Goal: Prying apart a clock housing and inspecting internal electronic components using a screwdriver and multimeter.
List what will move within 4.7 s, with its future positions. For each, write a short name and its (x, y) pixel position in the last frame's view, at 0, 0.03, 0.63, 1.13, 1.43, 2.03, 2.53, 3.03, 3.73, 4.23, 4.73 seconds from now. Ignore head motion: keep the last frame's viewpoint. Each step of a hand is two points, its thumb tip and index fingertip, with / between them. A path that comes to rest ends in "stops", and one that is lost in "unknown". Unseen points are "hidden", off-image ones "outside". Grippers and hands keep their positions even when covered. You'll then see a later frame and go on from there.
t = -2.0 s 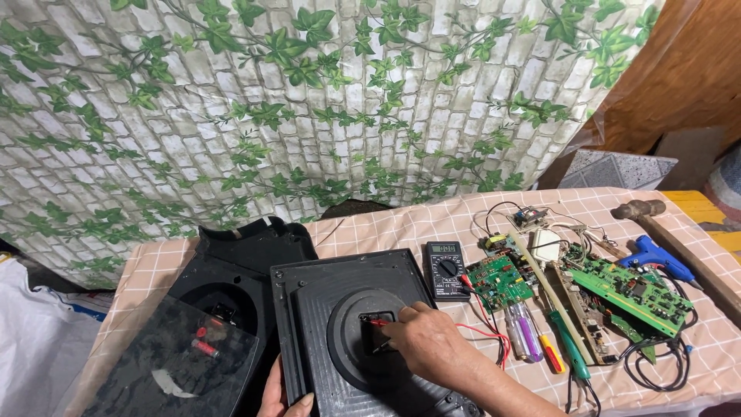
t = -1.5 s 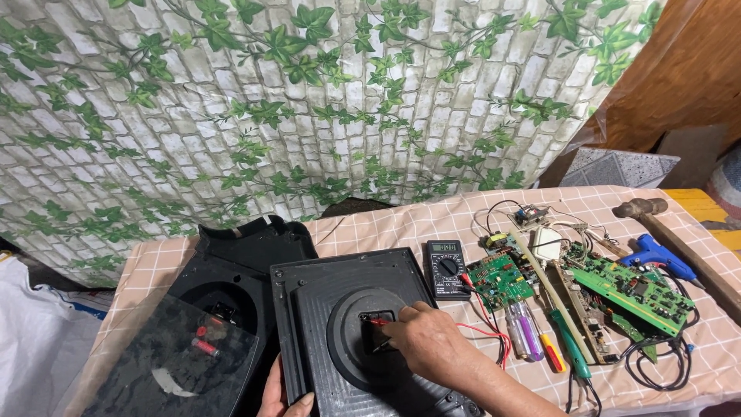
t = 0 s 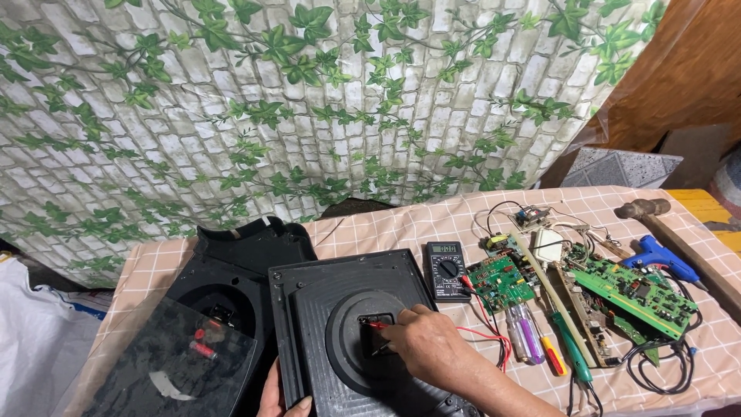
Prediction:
red and black multimeter probes: (383, 335) (383, 335) (384, 335) (384, 334) (385, 334) (385, 333) (385, 333) (385, 332) (385, 333) (385, 332) (410, 302)
right hand: (394, 347)/(391, 341) (393, 346)/(392, 342) (395, 348)/(391, 343) (395, 346)/(391, 341) (395, 346)/(390, 341) (394, 345)/(390, 339) (394, 343)/(390, 339) (395, 343)/(390, 338) (395, 345)/(392, 340) (395, 345)/(393, 340) (423, 313)/(410, 300)

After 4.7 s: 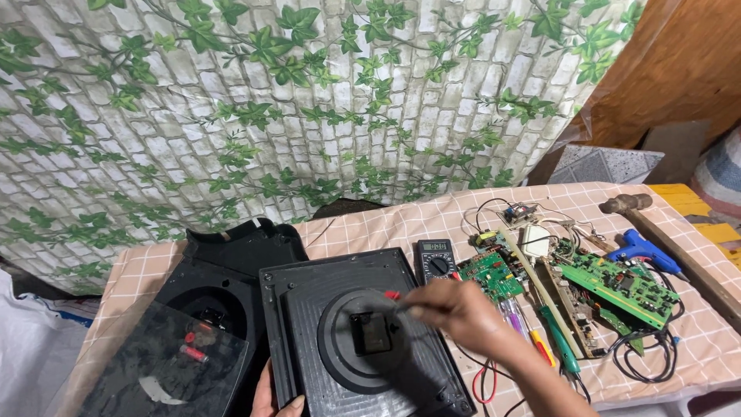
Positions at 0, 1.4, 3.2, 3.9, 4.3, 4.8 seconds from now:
red and black multimeter probes: (401, 301) (585, 212) (575, 234) stops
yellow and red screwdriver: (541, 346) (541, 346) (541, 346) hidden hidden (567, 357)
left hand: (301, 399)/(276, 353) (301, 400)/(277, 355) (299, 402)/(277, 360) (299, 397)/(279, 359) (302, 399)/(282, 360) (302, 386)/(297, 356)
right hand: (415, 312)/(402, 300) (593, 211)/(591, 214) (421, 382)/(402, 356) (535, 347)/(536, 331) (538, 349)/(540, 345) (565, 361)/(582, 369)

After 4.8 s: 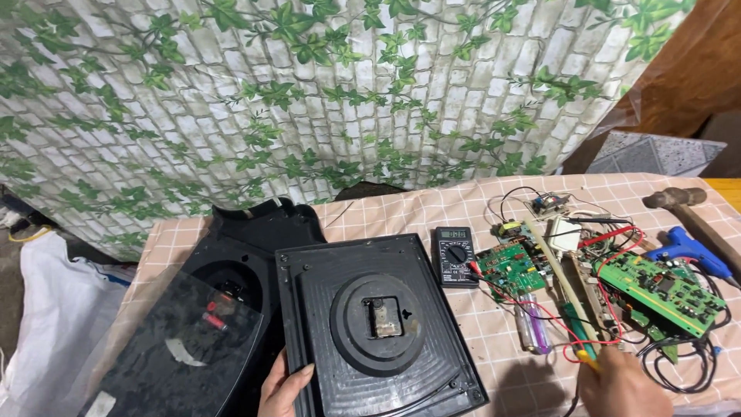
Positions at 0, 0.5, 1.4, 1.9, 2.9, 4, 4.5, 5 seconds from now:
yellow and red screwdriver: (587, 359) (574, 367) (427, 334) (423, 328) (419, 332) (410, 338) stops
left hand: (309, 364)/(308, 335) (324, 374)/(313, 323) (333, 373)/(316, 322) (333, 372)/(311, 323) (333, 374)/(313, 322) (334, 376)/(314, 323) (333, 379)/(307, 326) (333, 380)/(309, 327)
right hand: (586, 363)/(604, 373) (585, 380)/(584, 359) (430, 353)/(430, 337) (427, 349)/(426, 331) (421, 350)/(421, 334) (412, 355)/(407, 342) stops

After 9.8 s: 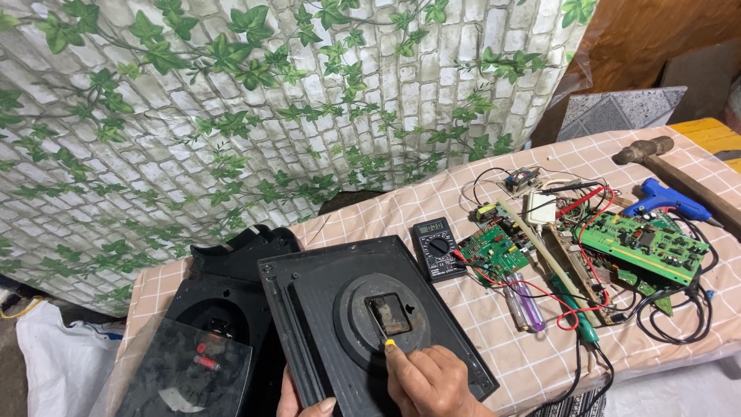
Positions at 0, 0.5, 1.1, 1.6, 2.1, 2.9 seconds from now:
right hand: (390, 354)/(391, 348) (388, 356)/(389, 353) (390, 352)/(391, 346) (400, 355)/(401, 341) (403, 358)/(406, 333) (408, 352)/(403, 344)

